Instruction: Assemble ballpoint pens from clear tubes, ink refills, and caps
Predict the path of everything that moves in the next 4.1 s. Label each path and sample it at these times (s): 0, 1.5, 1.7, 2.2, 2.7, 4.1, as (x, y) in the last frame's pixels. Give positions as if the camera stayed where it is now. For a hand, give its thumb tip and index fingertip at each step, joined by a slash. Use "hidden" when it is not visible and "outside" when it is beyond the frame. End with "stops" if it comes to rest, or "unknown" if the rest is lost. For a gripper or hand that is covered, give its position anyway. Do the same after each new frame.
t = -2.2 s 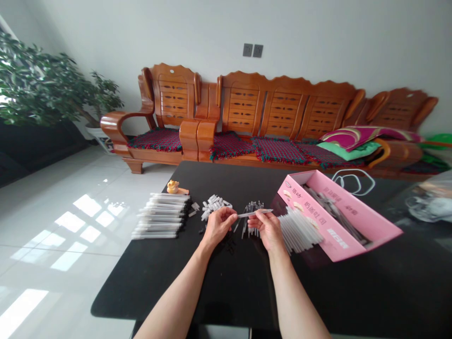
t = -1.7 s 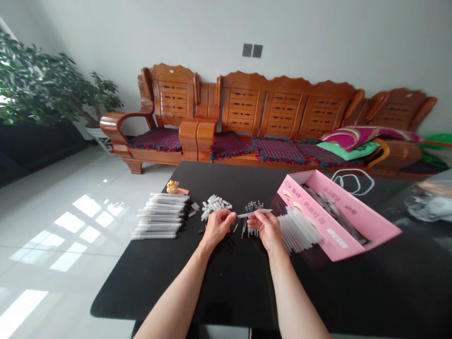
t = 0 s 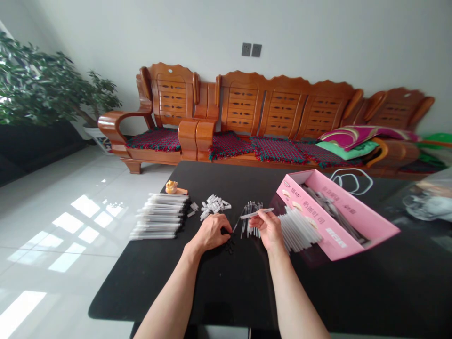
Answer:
small black pen plug: (240, 218) (265, 235) (270, 224) (280, 217) (276, 216) hidden
translucent white pen cap: hidden hidden hidden (225, 210) (235, 216) (245, 221)
left hand: (227, 235)/(232, 234) (218, 211)/(219, 209) (218, 211)/(219, 210) (225, 211)/(227, 210) (232, 217)/(235, 215) (243, 223)/(241, 231)

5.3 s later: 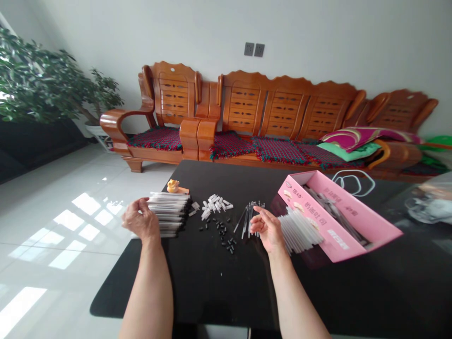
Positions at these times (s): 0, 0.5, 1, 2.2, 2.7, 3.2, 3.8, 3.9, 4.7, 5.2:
clear pen tube: hidden hidden (280, 234) (269, 215) (268, 213) (264, 214) (260, 214) stops
right hand: (261, 212)/(255, 208) (260, 211)/(254, 209) (281, 229)/(283, 233) (265, 213)/(266, 212) (263, 212)/(264, 212) (260, 212)/(261, 213) (256, 212)/(257, 213) stops

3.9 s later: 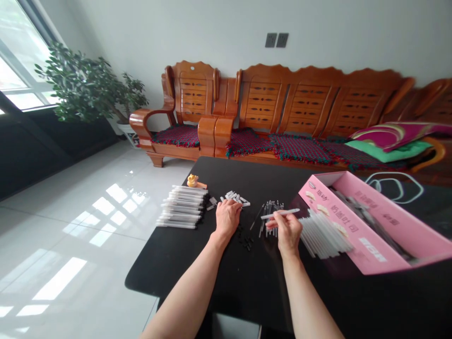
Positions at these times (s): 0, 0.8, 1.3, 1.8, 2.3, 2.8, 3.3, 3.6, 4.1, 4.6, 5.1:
clear pen tube: (280, 214) (279, 214) (281, 213) (291, 212) (288, 212) (278, 213) (282, 213) (279, 213) (275, 212) stops
thin ink refill: (256, 218) (256, 218) (256, 215) (256, 207) (256, 211) (261, 214) hidden hidden hidden hidden hidden
left hand: (241, 209)/(243, 208) (248, 214)/(248, 213) (250, 217)/(248, 220) (240, 209)/(242, 212) (242, 210)/(244, 213) (246, 212)/(252, 212) (244, 215)/(242, 214) (247, 215)/(248, 215) (254, 217)/(254, 217) stops
right hand: (275, 212)/(276, 213) (274, 212)/(275, 212) (277, 211)/(278, 211) (290, 209)/(290, 210) (286, 209)/(286, 210) (275, 211)/(274, 210) (281, 213)/(279, 210) (278, 212)/(276, 210) (273, 212)/(272, 211) stops

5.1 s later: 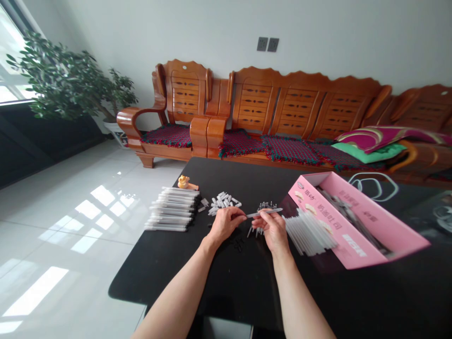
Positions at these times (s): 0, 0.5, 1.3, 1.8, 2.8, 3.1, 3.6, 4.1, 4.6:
clear pen tube: (265, 213) (264, 212) (264, 212) (264, 212) (264, 212) (263, 213) (267, 214) (260, 221) (267, 214)
small black pen plug: (246, 217) (245, 216) (246, 216) (245, 215) (246, 216) (246, 218) (253, 225) (260, 233) (286, 211)
translucent white pen cap: hidden hidden hidden hidden hidden hidden (215, 207) (217, 207) (228, 208)
left hand: (246, 217)/(246, 218) (247, 219)/(245, 216) (246, 216)/(244, 218) (247, 218)/(245, 213) (246, 216)/(245, 217) (247, 220)/(245, 220) (218, 206)/(218, 204) (219, 209)/(221, 206) (233, 207)/(230, 205)

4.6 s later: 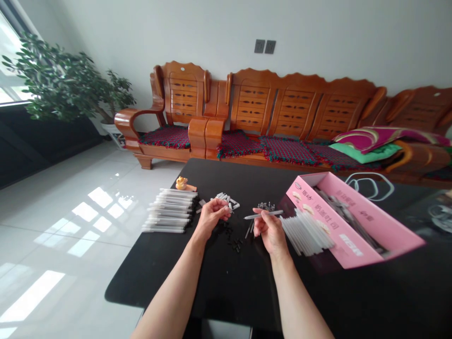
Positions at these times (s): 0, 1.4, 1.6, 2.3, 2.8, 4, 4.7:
clear pen tube: (264, 215) (264, 217) (263, 217) (169, 192) hidden hidden hidden
clear pen tube: hidden hidden hidden hidden hidden (272, 219) (259, 213)
translucent white pen cap: (226, 209) (250, 218) (249, 217) hidden hidden hidden hidden
left hand: (231, 208)/(227, 206) (248, 221)/(247, 224) (248, 218)/(250, 221) (160, 188)/(162, 189) (172, 189)/(172, 186) (217, 206)/(221, 205) (234, 229)/(234, 228)
right hand: (262, 212)/(256, 210) (262, 214)/(258, 215) (262, 213)/(257, 214) (264, 212)/(257, 207) (264, 212)/(257, 208) (273, 215)/(274, 223) (260, 213)/(259, 211)

